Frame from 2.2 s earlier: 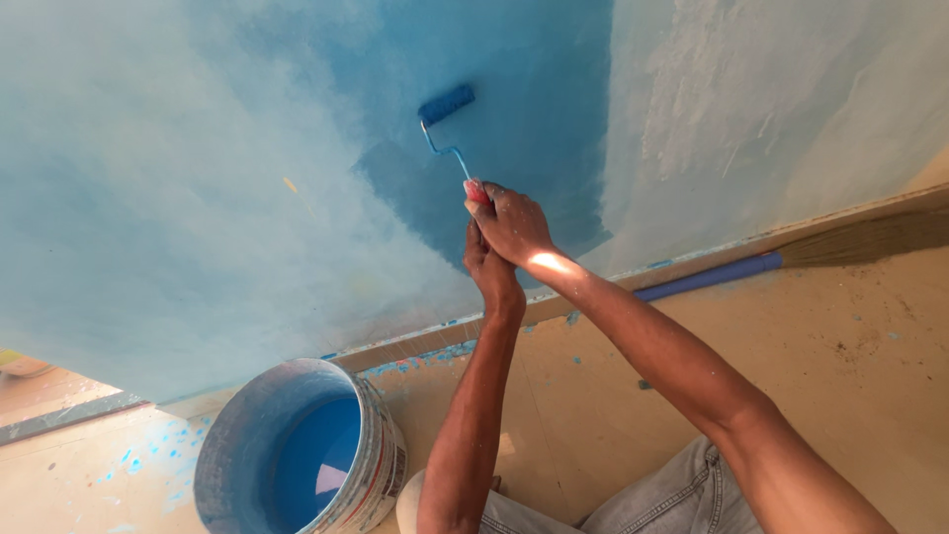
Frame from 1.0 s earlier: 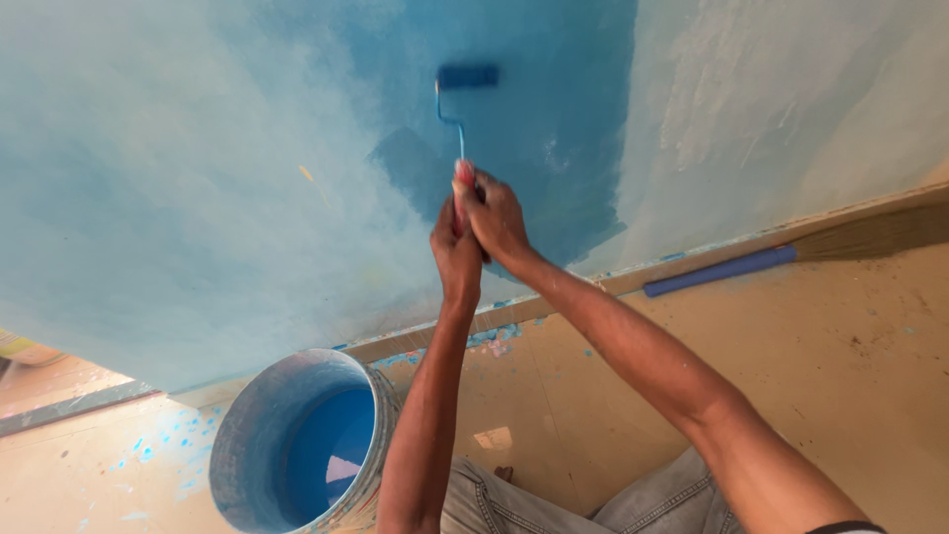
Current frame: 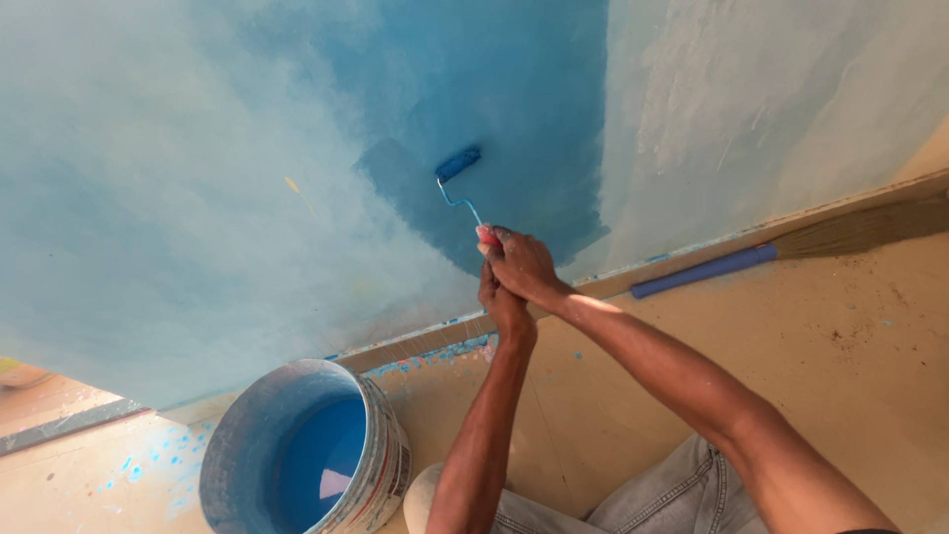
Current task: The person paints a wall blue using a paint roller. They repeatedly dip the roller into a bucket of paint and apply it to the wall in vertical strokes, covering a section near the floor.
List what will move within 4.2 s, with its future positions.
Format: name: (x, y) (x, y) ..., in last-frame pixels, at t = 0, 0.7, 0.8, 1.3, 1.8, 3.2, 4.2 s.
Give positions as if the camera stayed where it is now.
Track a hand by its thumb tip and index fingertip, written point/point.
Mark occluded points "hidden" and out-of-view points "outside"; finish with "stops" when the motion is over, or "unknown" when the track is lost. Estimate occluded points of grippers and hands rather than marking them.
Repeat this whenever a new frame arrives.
small blue paint roller with red handle: (469, 203) (427, 169) (443, 118) (429, 220) (505, 181) (512, 204) (518, 203)
left hand: (504, 260)/(499, 242) (421, 239)/(422, 220) (431, 201)/(433, 187) (439, 285)/(430, 263) (551, 227)/(560, 208) (535, 263)/(522, 238) (513, 267)/(499, 244)
right hand: (480, 240)/(482, 229) (415, 210)/(415, 224) (430, 168)/(427, 189) (425, 263)/(432, 256) (542, 214)/(538, 205) (515, 237)/(520, 228) (512, 239)/(505, 234)

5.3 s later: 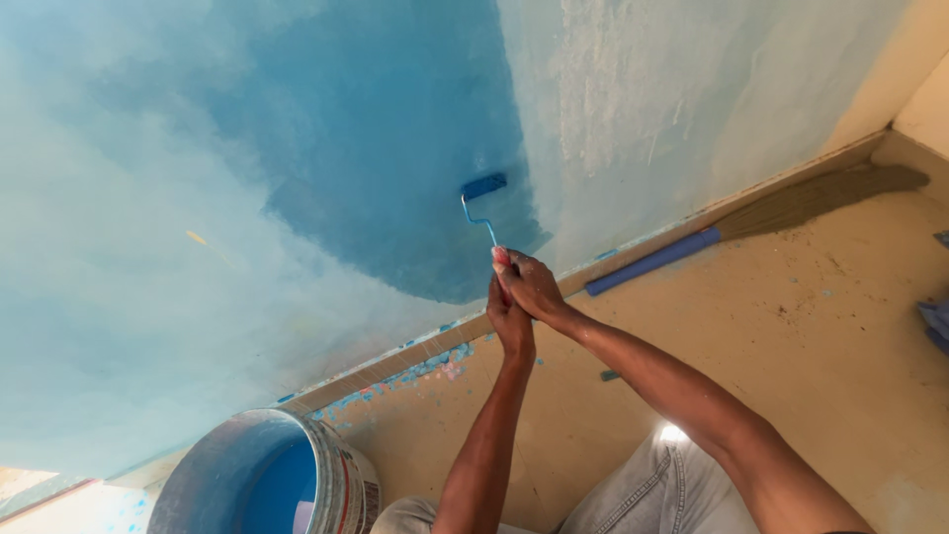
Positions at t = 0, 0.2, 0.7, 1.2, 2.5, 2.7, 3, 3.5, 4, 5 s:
small blue paint roller with red handle: (488, 224) (471, 167) (468, 182) (445, 217) (479, 231) (487, 215) (467, 297) (474, 290) (405, 159) (396, 226)
left hand: (518, 277)/(507, 260) (517, 231)/(505, 212) (502, 240)/(492, 222) (456, 287)/(443, 265) (480, 295)/(468, 276) (489, 285)/(471, 264) (489, 343)/(479, 327) (499, 330)/(489, 315) (450, 237)/(431, 216) (434, 287)/(427, 268)
right hand: (493, 258)/(495, 259) (484, 208)/(487, 194) (475, 220)/(478, 206) (444, 258)/(447, 271) (473, 265)/(466, 268) (484, 257)/(477, 261) (468, 326)/(473, 326) (479, 322)/(485, 307) (424, 215)/(427, 197) (408, 270)/(414, 255)

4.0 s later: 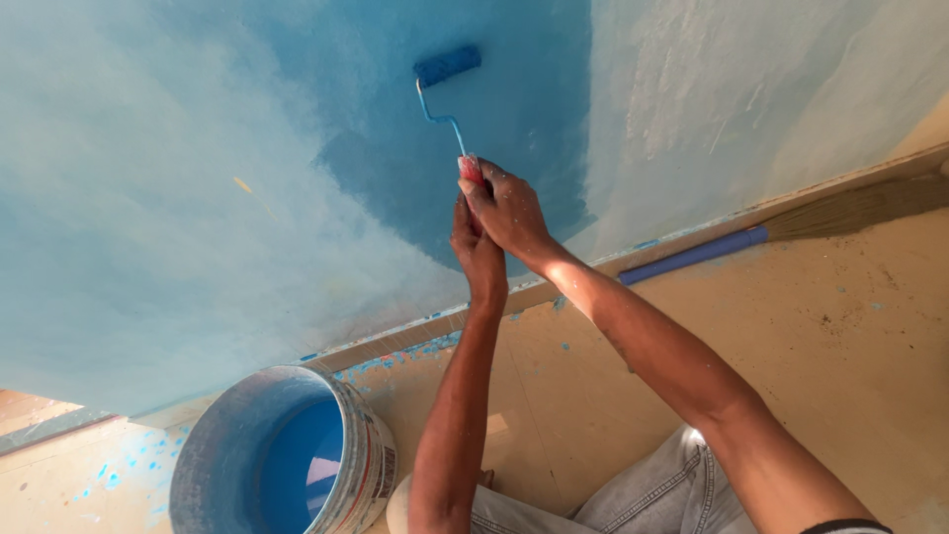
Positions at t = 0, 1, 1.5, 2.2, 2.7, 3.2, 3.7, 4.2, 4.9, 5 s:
small blue paint roller with red handle: (452, 123) (434, 194) (486, 143) (486, 227) (513, 219) (526, 164) (536, 215) (541, 221) (510, 198) (538, 215)
left hand: (490, 210)/(472, 186) (467, 261)/(460, 240) (470, 218)/(465, 190) (498, 282)/(488, 263) (529, 276)/(514, 257) (542, 237)/(530, 215) (562, 267)/(553, 248) (564, 271)/(552, 251) (555, 244)/(568, 230) (568, 260)/(582, 244)
right hand: (466, 184)/(470, 166) (442, 240)/(448, 225) (470, 191)/(465, 197) (485, 260)/(482, 259) (512, 251)/(513, 255) (528, 209)/(529, 200) (540, 244)/(543, 238) (541, 248)/(547, 245) (549, 232)/(545, 220) (570, 251)/(567, 240)

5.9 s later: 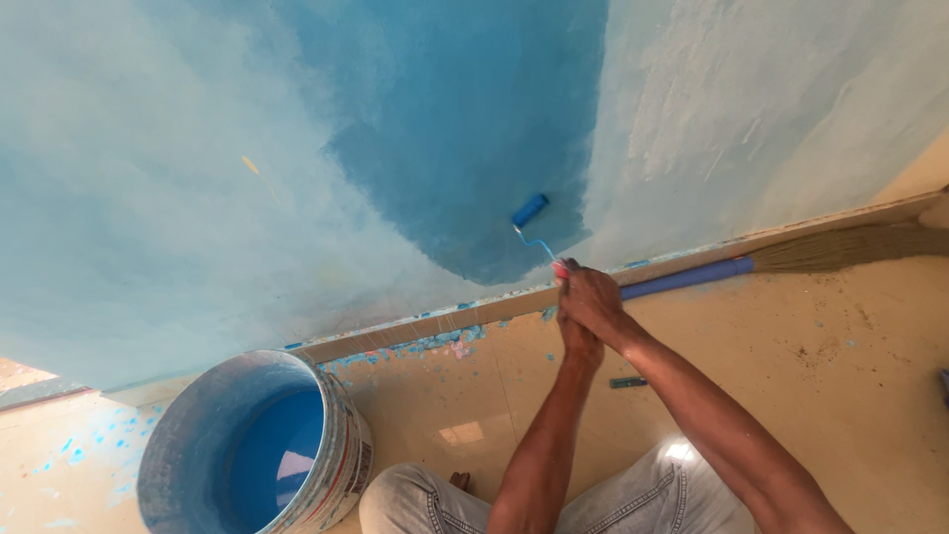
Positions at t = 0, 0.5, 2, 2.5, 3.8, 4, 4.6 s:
small blue paint roller with red handle: (540, 243) (546, 249) (503, 254) (479, 272) (496, 182) (450, 224) (465, 239)
left hand: (564, 284)/(576, 269) (574, 284)/(586, 268) (530, 289)/(543, 271) (501, 314)/(498, 298) (473, 243)/(469, 225) (441, 276)/(435, 267) (453, 288)/(449, 280)
right hand: (563, 276)/(563, 265) (568, 277)/(571, 267) (527, 282)/(525, 274) (481, 300)/(487, 288) (474, 219)/(465, 225) (436, 255)/(427, 264) (450, 264)/(444, 275)

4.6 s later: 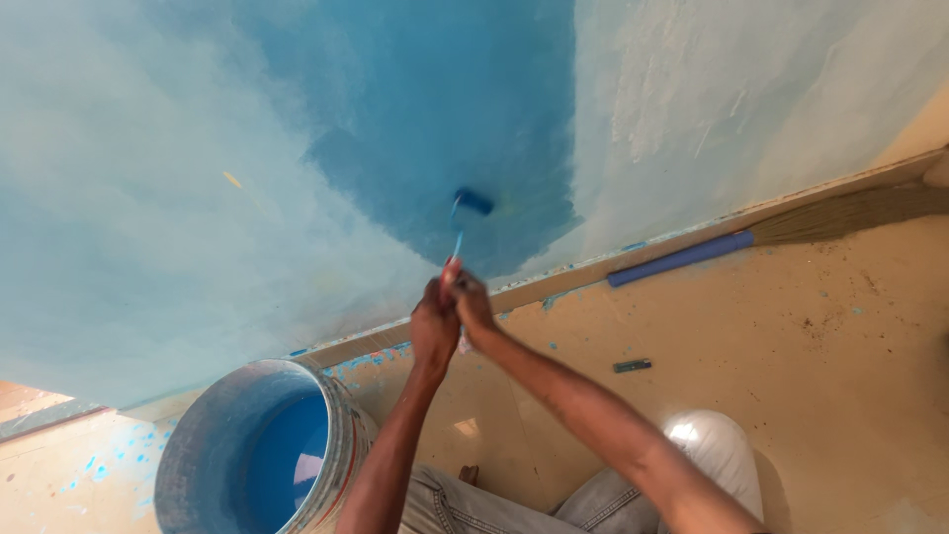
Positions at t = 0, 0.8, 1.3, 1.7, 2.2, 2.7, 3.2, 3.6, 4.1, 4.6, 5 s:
small blue paint roller with red handle: (460, 234) (466, 258) (527, 183) (517, 147) (519, 180) (497, 150) (501, 145) (462, 238) (464, 128) (469, 125) (477, 231)
left hand: (451, 284)/(448, 276) (464, 308)/(457, 297) (545, 249)/(532, 235) (549, 216)/(538, 198) (540, 234)/(531, 216) (501, 226)/(489, 201) (488, 218)/(481, 208) (475, 287)/(466, 279) (501, 202)/(496, 189) (498, 205)/(490, 187) (497, 283)/(488, 266)
right hand: (447, 261)/(441, 272) (454, 282)/(448, 285) (526, 216)/(525, 229) (523, 192)/(524, 181) (520, 214)/(524, 203) (490, 190)/(487, 209) (482, 190)/(477, 200) (456, 264)/(461, 284) (475, 179)/(481, 164) (478, 182)/(480, 173) (477, 267)/(482, 257)

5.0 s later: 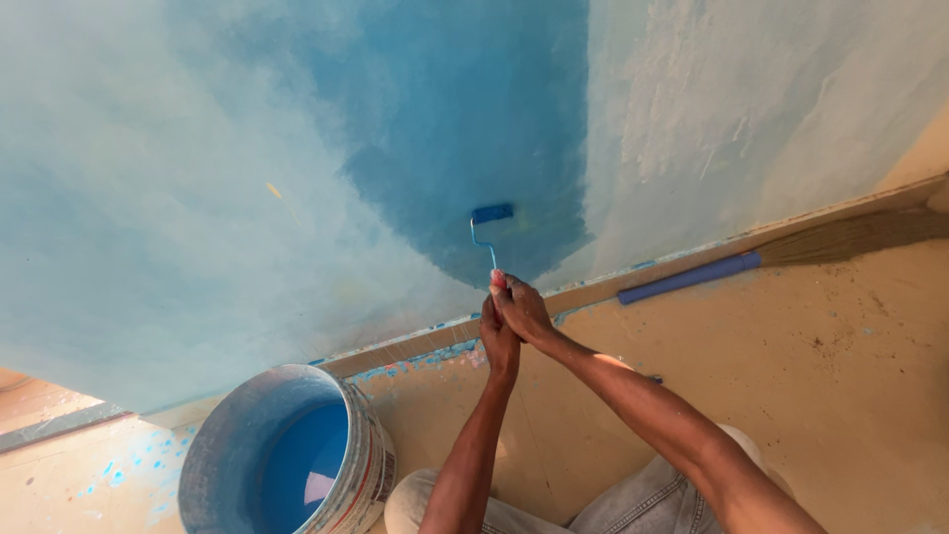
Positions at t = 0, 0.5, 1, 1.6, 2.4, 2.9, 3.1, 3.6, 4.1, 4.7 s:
small blue paint roller with red handle: (491, 248) (477, 203) (449, 167) (476, 190) (502, 144) (494, 220) (510, 145) (503, 197) (514, 253) (458, 199)
left hand: (509, 298)/(500, 282) (493, 268)/(477, 248) (487, 235)/(484, 228) (480, 254)/(474, 238) (502, 223)/(495, 204) (504, 278)/(493, 260) (513, 232)/(503, 210) (514, 261)/(502, 243) (536, 297)/(532, 284) (526, 239)/(532, 226)
right hand: (491, 283)/(495, 274) (476, 241)/(479, 236) (463, 218)/(469, 205) (474, 230)/(474, 236) (496, 195)/(495, 208) (491, 255)/(494, 255) (506, 198)/(503, 207) (502, 237)/(501, 237) (515, 280)/(518, 271) (494, 235)/(496, 222)

